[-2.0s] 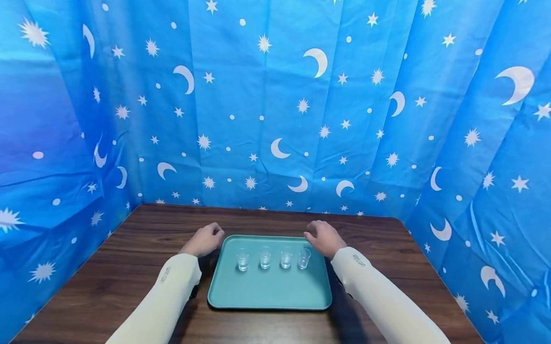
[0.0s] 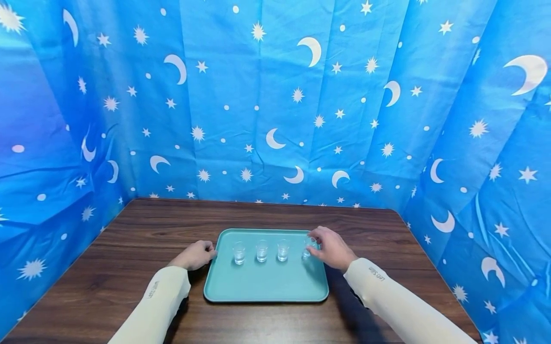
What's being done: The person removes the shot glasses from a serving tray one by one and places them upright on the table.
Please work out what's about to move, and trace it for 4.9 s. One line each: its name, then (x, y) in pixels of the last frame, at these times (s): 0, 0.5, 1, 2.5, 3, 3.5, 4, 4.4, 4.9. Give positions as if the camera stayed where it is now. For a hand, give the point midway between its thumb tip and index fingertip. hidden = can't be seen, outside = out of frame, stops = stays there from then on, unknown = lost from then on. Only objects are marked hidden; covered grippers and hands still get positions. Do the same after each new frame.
clear shot glass: (308, 247) (324, 242) (333, 249) (332, 253) stops
clear shot glass: (282, 252) (282, 252) (282, 252) (282, 252) (282, 252) (282, 252) (283, 250) (291, 245) (313, 240)
right hand: (295, 240) (310, 238) (320, 243) (300, 236) (279, 238) (271, 242) (270, 243) (277, 239) (298, 233)

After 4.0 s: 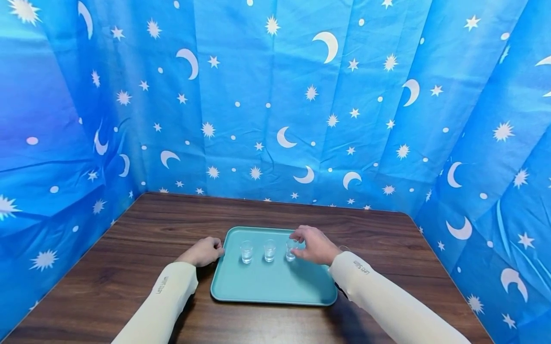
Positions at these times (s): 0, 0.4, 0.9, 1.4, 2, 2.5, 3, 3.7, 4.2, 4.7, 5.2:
clear shot glass: (291, 251) (300, 247) (322, 242) (339, 239) (357, 235) (363, 242) (362, 254) stops
right hand: (278, 244) (286, 240) (307, 235) (325, 231) (342, 227) (348, 234) (347, 246) (346, 251) (342, 241) (325, 230) (290, 230)

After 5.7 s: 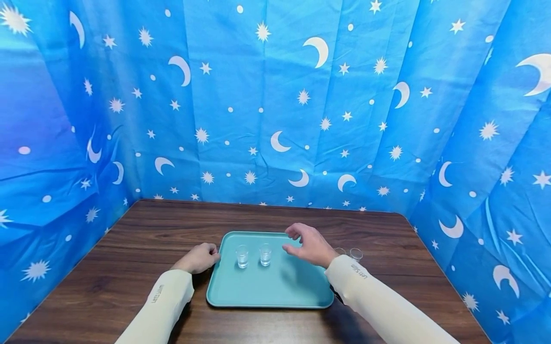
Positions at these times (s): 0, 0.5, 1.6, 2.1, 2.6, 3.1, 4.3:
clear shot glass: (265, 255) (265, 255) (267, 254) (283, 246) (304, 239) (326, 233) (373, 244)
right hand: (273, 239) (262, 243) (256, 247) (271, 239) (291, 233) (314, 228) (360, 239)

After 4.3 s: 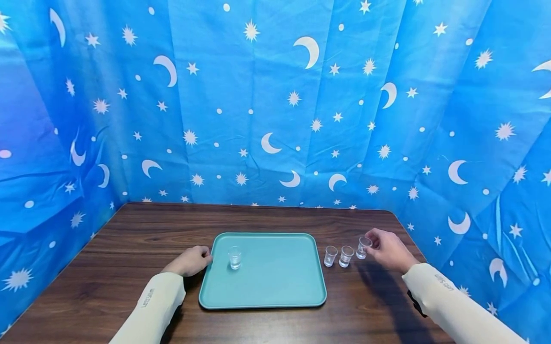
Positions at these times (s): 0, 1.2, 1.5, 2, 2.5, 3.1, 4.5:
clear shot glass: (363, 247) (361, 258) stops
right hand: (351, 242) (348, 252) (345, 243) (323, 236) (297, 233) (265, 235) (222, 251)

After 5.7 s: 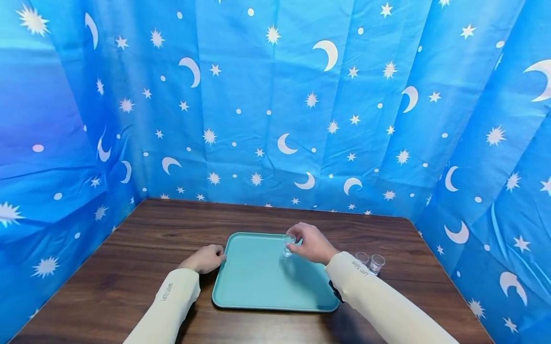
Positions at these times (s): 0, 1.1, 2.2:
clear shot glass: (289, 246) (336, 231) hidden
right hand: (275, 239) (323, 226) unknown

